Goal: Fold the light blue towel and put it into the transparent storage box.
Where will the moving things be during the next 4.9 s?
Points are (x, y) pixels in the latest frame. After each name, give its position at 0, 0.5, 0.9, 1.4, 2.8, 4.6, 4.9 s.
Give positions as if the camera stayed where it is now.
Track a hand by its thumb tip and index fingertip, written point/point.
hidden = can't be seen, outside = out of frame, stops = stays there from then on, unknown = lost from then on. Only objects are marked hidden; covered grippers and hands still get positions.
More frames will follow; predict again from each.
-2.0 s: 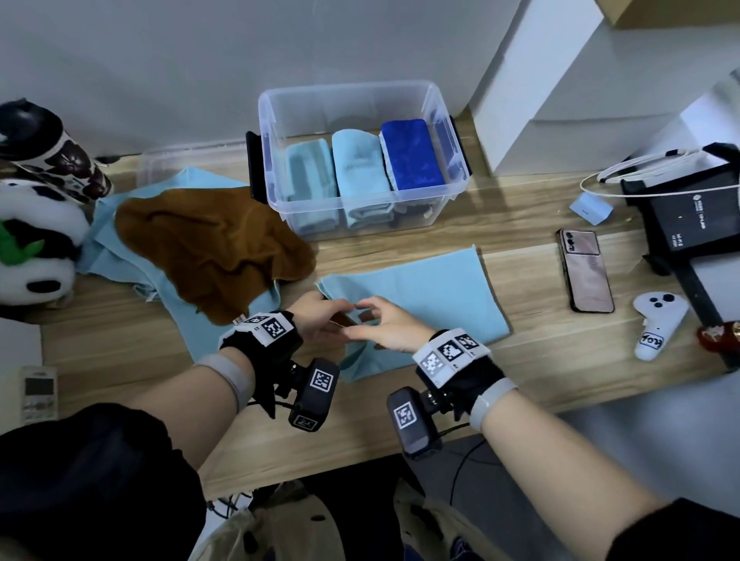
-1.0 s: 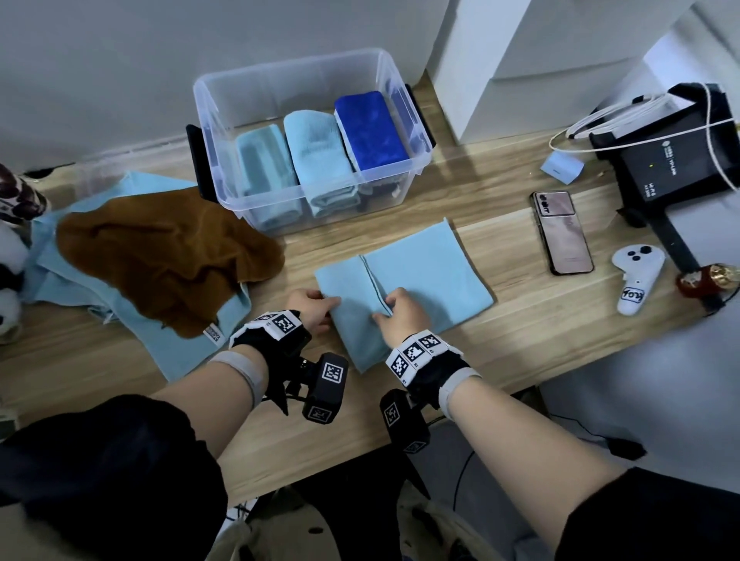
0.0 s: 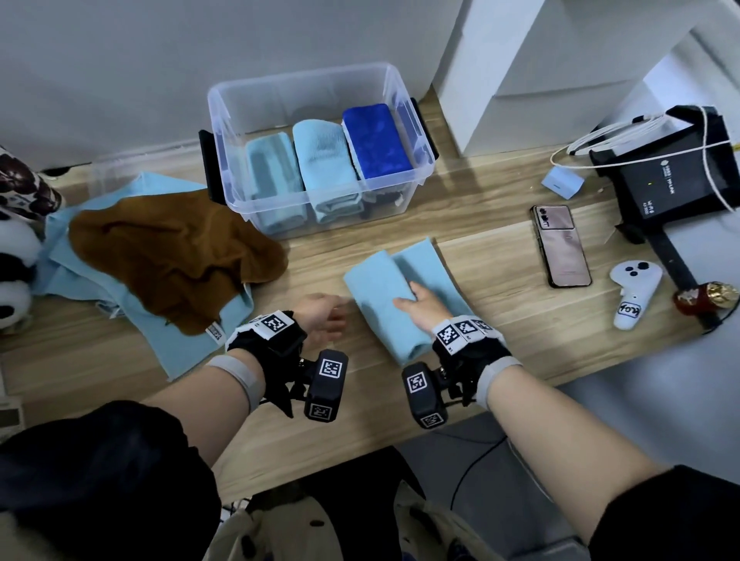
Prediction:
light blue towel: (402, 298) (404, 296) (403, 304) (404, 308) (401, 297) (278, 149) (271, 164)
left hand: (350, 299)/(349, 302) (365, 311)/(365, 315) (372, 313)/(373, 320) (379, 318)/(373, 317) (362, 312)/(367, 315) (221, 151)/(194, 145) (224, 152)/(198, 143)
right hand: (392, 303)/(394, 293) (394, 308)/(419, 314) (407, 343)/(408, 337) (386, 343)/(411, 349) (404, 295)/(419, 299) (289, 150)/(289, 157) (275, 164)/(284, 165)

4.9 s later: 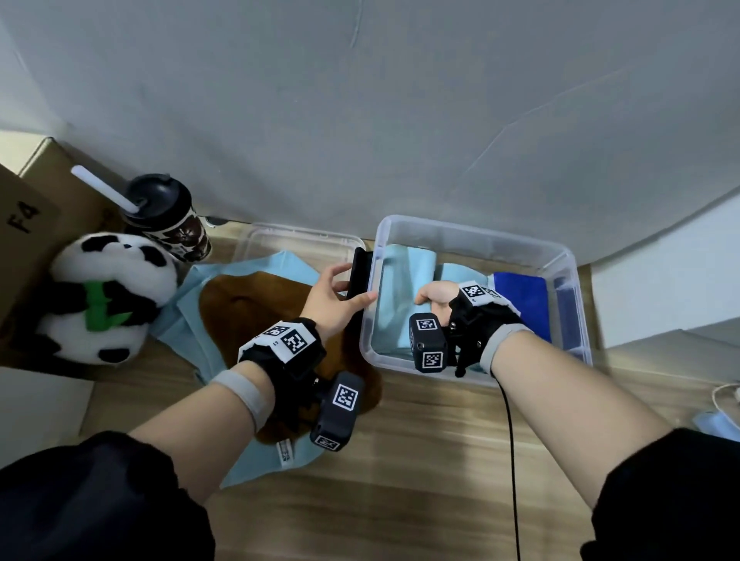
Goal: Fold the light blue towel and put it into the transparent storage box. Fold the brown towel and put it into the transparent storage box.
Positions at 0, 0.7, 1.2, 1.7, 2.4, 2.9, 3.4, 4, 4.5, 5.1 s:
brown towel: (260, 312) (260, 312) (260, 312) (299, 338) (431, 428) (444, 438) (452, 422) (484, 381) (455, 457) (436, 493)
left hand: (374, 290)/(350, 264) (325, 321)/(321, 318) (236, 396)/(246, 385) (228, 392)/(239, 388) (422, 474)/(417, 437) (520, 517)/(516, 554) (422, 415)/(422, 454) (393, 356)/(418, 371) (355, 468)/(367, 483) (358, 490)/(377, 504)
right hand: (410, 303)/(415, 299) (427, 303)/(418, 306) (345, 413)/(353, 426) (334, 383)/(340, 389) (442, 466)/(454, 479) outside/(466, 546) (568, 545)/(565, 551) outside outside outside

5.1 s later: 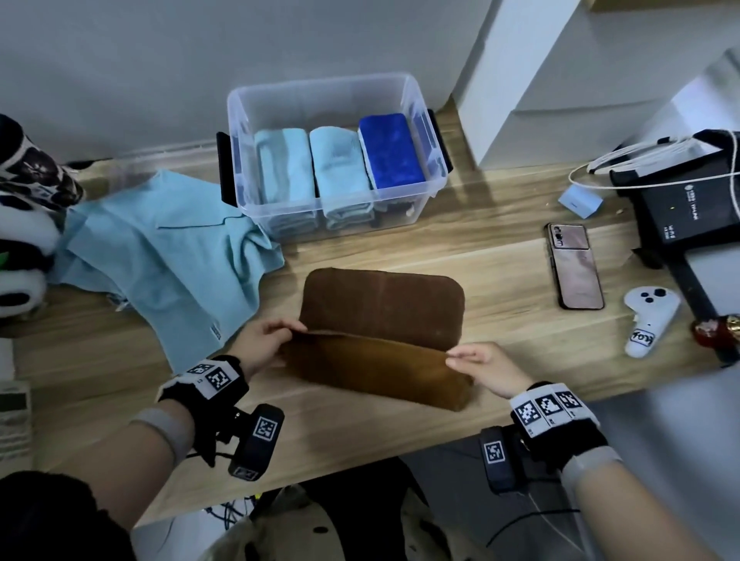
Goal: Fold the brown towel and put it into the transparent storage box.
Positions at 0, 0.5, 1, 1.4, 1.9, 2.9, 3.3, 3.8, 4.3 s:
brown towel: (379, 335) (380, 317) (379, 316) (386, 314) (391, 306) (410, 308) (409, 306) (410, 311) (411, 303)
left hand: (289, 332)/(304, 331) (295, 274)/(305, 269) (310, 293)/(300, 302) (331, 344)/(325, 348) (325, 301)/(319, 295) (345, 345)/(342, 349) (352, 349)/(345, 331) (352, 356)/(363, 356) (344, 358)/(366, 344)
right hand: (447, 362)/(440, 356) (442, 281)/(443, 282) (451, 299)/(466, 302) (453, 283)/(462, 283) (447, 297)/(463, 286) (433, 330)/(445, 347) (417, 373)/(423, 376) (433, 378)/(423, 372) (437, 374)/(434, 368)

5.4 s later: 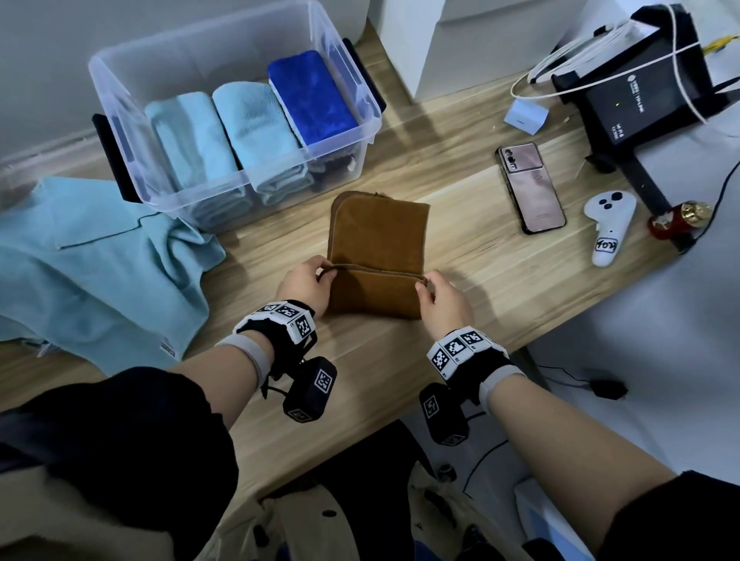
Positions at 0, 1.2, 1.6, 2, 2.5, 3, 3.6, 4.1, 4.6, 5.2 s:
brown towel: (377, 254) (378, 256) (380, 267) (381, 263) (376, 263) (371, 272) (377, 273) (374, 272) (361, 276) (352, 300)
left hand: (334, 265)/(334, 267) (342, 293)/(341, 291) (346, 297)/(334, 282) (336, 264)/(331, 263) (332, 265)/(320, 258) (349, 313)/(349, 291) (337, 259)/(329, 251) (333, 271)/(320, 248) (325, 285)/(331, 315) (357, 302)/(349, 304)
right hand: (419, 281)/(420, 286) (417, 294)/(415, 287) (409, 297)/(418, 290) (418, 277)/(427, 276) (400, 293)/(404, 269) (410, 293)/(398, 284) (415, 263)/(422, 268) (413, 259)/(429, 262) (375, 269)/(389, 254) (356, 306)/(374, 282)

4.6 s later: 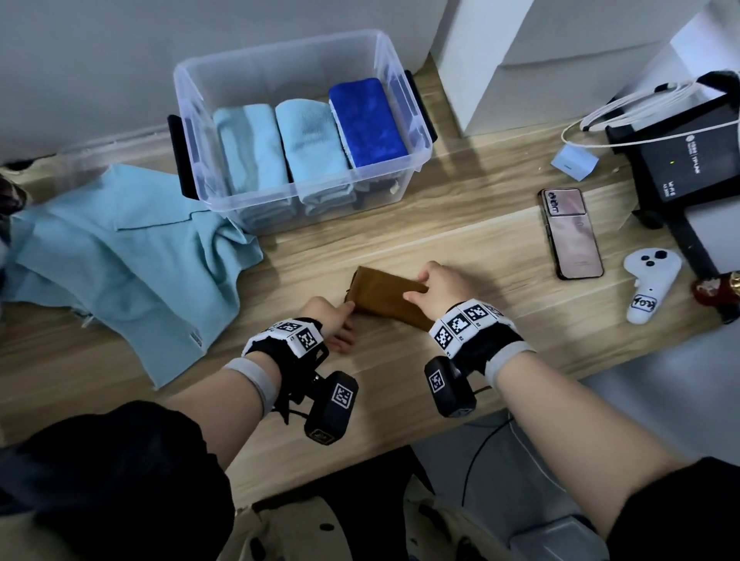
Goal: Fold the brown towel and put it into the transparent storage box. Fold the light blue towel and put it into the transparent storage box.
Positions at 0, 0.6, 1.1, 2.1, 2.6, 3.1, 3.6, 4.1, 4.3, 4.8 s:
brown towel: (388, 296) (376, 319) (372, 294) (375, 85) (376, 115) (365, 115) stops
light blue towel with label: (153, 259) (153, 259) (153, 259) (153, 259) (153, 259) (153, 259) (153, 259) (141, 238) (184, 246) (317, 224)
left hand: (352, 301)/(354, 331) (382, 322)/(373, 323) (369, 297)/(370, 262) (363, 92)/(360, 67) (368, 101)/(364, 112) (278, 167)/(283, 180) (171, 284)/(166, 279) (141, 255)/(137, 248) (94, 192)/(92, 182) (226, 142)/(226, 42)
right hand: (403, 292)/(419, 279) (379, 325)/(399, 304) (382, 274)/(381, 271) (452, 123)/(444, 121) (443, 134)/(437, 135) (395, 223)/(388, 227) (272, 274)/(266, 280) (199, 250)/(195, 253) (164, 198)/(179, 199) (212, 81)/(216, 63)

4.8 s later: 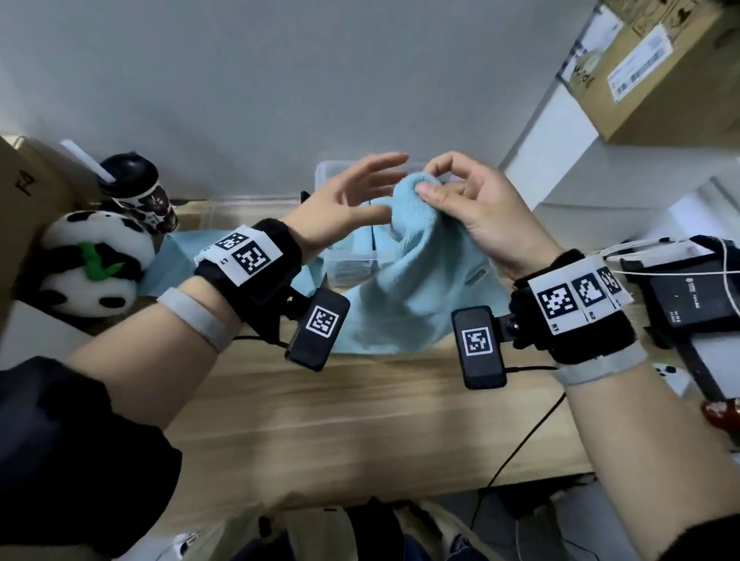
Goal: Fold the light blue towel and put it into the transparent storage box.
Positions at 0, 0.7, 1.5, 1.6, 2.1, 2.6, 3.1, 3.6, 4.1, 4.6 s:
light blue towel with label: (419, 275) (438, 301) (429, 266) (428, 244) (425, 312) (403, 381) (401, 369) (401, 369) (410, 366) (421, 364)
left hand: (396, 216)/(406, 169) (421, 247)/(411, 216) (303, 168)/(304, 183) (298, 141)/(299, 160) (317, 268)/(323, 275) (321, 342)/(324, 345) (324, 306)/(323, 309) (329, 321)/(314, 316) (339, 368)/(336, 370) (351, 386)/(349, 392)
right hand: (413, 189)/(422, 183) (455, 230)/(444, 213) (548, 215)/(541, 235) (592, 172)/(562, 218) (532, 299)/(509, 304) (498, 385)/(484, 388) (488, 339)/(482, 347) (483, 361)/(489, 367) (483, 322)/(493, 313) (437, 365)/(451, 335)

